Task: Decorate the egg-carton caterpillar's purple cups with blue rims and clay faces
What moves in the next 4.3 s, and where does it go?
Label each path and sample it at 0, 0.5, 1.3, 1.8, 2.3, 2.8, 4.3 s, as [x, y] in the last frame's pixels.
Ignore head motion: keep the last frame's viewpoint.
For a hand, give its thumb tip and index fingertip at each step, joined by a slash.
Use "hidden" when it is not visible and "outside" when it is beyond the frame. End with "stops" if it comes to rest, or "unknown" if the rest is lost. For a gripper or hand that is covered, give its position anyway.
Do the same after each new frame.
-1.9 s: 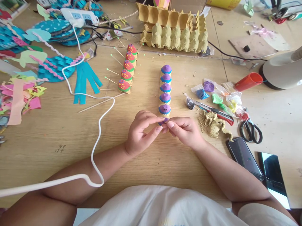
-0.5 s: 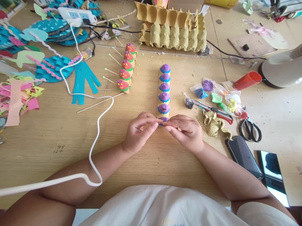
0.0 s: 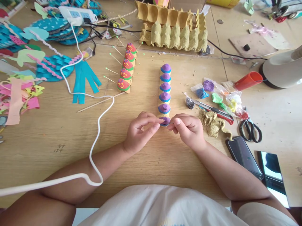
right hand: [172, 119]/[166, 131] [167, 127]/[167, 136] [166, 127]/[161, 123] [166, 126]/[164, 130] [169, 127]/[161, 117] [165, 127]/[163, 124] [166, 124]/[164, 123]

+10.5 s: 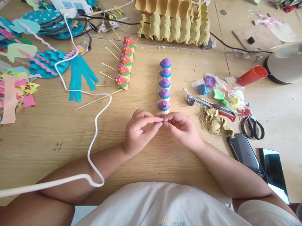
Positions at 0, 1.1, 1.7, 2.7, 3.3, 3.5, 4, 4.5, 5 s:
purple and blue egg-carton caterpillar: [165, 90] [165, 90] [165, 90] [165, 90] [165, 90] [165, 90] [165, 91] [164, 101] [163, 106]
small piece of black clay: [163, 121] [162, 121] [163, 121] [162, 120] [171, 108] [172, 108] hidden hidden hidden
left hand: [160, 123]/[163, 121] [159, 122]/[163, 121] [160, 122]/[163, 121] [160, 122]/[163, 120] [157, 114]/[159, 106] [157, 113]/[159, 104] [156, 113]/[161, 97] [154, 113]/[159, 99] [156, 114]/[161, 101]
right hand: [162, 123]/[163, 124] [161, 124]/[162, 123] [161, 123]/[163, 123] [161, 123]/[162, 123] [170, 108]/[170, 107] [171, 107]/[171, 109] [172, 104]/[170, 101] [169, 110]/[170, 108] [166, 113]/[167, 105]

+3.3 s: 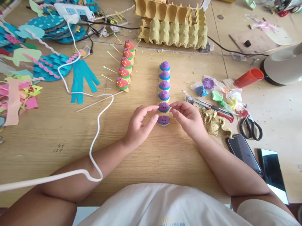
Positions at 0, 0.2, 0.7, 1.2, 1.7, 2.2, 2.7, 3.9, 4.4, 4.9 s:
purple and blue egg-carton caterpillar: [164, 93] [164, 93] [164, 93] [164, 103] [162, 108] [162, 110] stops
small piece of black clay: [170, 109] [171, 109] hidden hidden hidden hidden hidden hidden [163, 117] [164, 118]
left hand: [157, 116]/[158, 108] [157, 115]/[158, 106] [156, 115]/[160, 99] [154, 114]/[159, 100] [156, 115]/[161, 103] [160, 118]/[162, 107] stops
right hand: [170, 109]/[169, 108] [171, 108]/[170, 111] [171, 106]/[170, 103] [168, 111]/[170, 109] [166, 114]/[166, 106] [165, 118]/[166, 109] [166, 118]/[165, 110] [166, 116]/[165, 112] [164, 117]/[163, 116] [165, 118]/[164, 119]

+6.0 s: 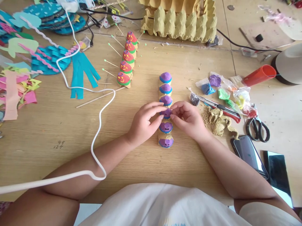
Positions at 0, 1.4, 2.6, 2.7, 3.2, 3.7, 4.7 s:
right hand: [169, 116]/[171, 110] [166, 118]/[173, 112] [165, 116]/[171, 111] [165, 116]/[171, 111] [165, 116]/[170, 112] [165, 116]/[171, 112] [173, 107]/[178, 108]

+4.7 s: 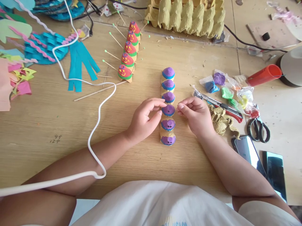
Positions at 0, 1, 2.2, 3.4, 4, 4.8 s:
left hand: [161, 111]/[166, 107] [163, 111]/[168, 109] [170, 118]/[173, 113] [168, 117]/[171, 116] [168, 115]/[170, 115] [171, 122]/[172, 117]
right hand: [177, 104]/[181, 105] [185, 102]/[184, 110] [182, 110]/[179, 126] [175, 117]/[174, 118] [173, 119]/[173, 121] [174, 121]/[173, 125]

